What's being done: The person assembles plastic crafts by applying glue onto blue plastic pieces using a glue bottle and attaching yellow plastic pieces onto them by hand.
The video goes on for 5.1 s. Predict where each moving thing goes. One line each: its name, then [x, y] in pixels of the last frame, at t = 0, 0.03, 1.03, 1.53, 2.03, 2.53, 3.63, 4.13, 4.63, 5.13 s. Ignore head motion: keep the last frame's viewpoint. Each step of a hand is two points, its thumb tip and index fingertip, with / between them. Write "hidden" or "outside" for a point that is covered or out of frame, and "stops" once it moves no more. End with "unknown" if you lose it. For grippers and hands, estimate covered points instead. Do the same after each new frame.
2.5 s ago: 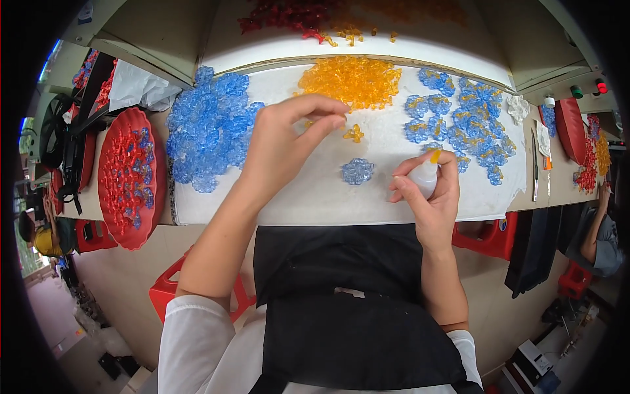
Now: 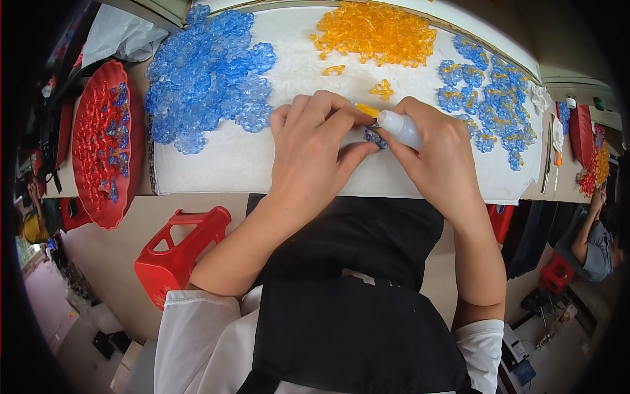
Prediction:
white glue bottle with yellow nozzle: [398, 126] [398, 125] [394, 116] [394, 115] [393, 116] [385, 118] [529, 195] [459, 162] [458, 154] [446, 168]
blue plastic flower piece: [375, 137] [375, 137] [373, 133] [373, 132] [373, 133] [370, 134] [459, 127] stops
small yellow plastic piece: [374, 128] [374, 128] hidden hidden hidden hidden [466, 126] stops
blue plastic flower piece: [254, 117] [254, 117] [254, 117] [254, 117] [254, 117] [254, 117] [254, 117] [290, 124] [369, 127] [380, 141]
left hand: [366, 149]/[361, 125] [367, 149]/[362, 125] [368, 144]/[360, 120] [369, 143]/[361, 116] [367, 145]/[351, 119] [364, 146]/[355, 122] [442, 155]/[454, 126] [288, 143]/[292, 125] [357, 146]/[359, 115] [368, 158]/[370, 129]
right hand: [383, 130]/[396, 114] [384, 130]/[396, 114] [388, 129]/[397, 119] [388, 124]/[394, 117] [387, 127]/[396, 119] [384, 130]/[392, 120] [513, 178]/[515, 169] [433, 163]/[448, 138] [455, 164]/[459, 122] [427, 181]/[455, 158]

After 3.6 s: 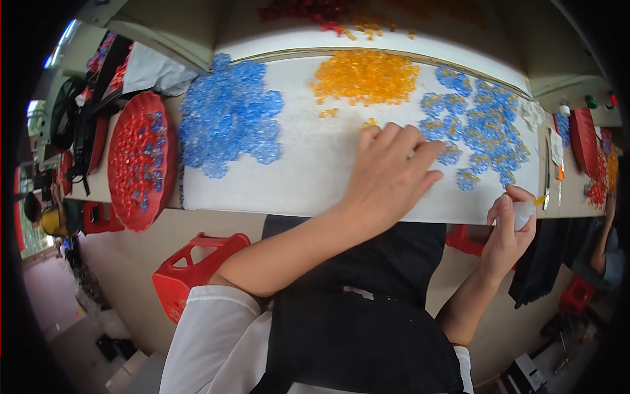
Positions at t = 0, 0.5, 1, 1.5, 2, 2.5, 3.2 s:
white glue bottle with yellow nozzle: [522, 212] [446, 186] [444, 178] [432, 191] [424, 192] [423, 192] [448, 186]
blue plastic flower piece: [266, 151] [300, 156] [364, 159] [375, 170] stops
left hand: [432, 181]/[439, 153] [299, 172]/[301, 157] [356, 175]/[355, 148] [366, 186]/[366, 160] [367, 186]/[367, 161] [368, 187]/[368, 161] [365, 165]/[363, 141]
right hand: [504, 196]/[507, 188] [422, 188]/[436, 164] [440, 186]/[446, 148] [415, 203]/[440, 182] [402, 203]/[429, 183] [402, 203]/[428, 183] [430, 196]/[457, 177]

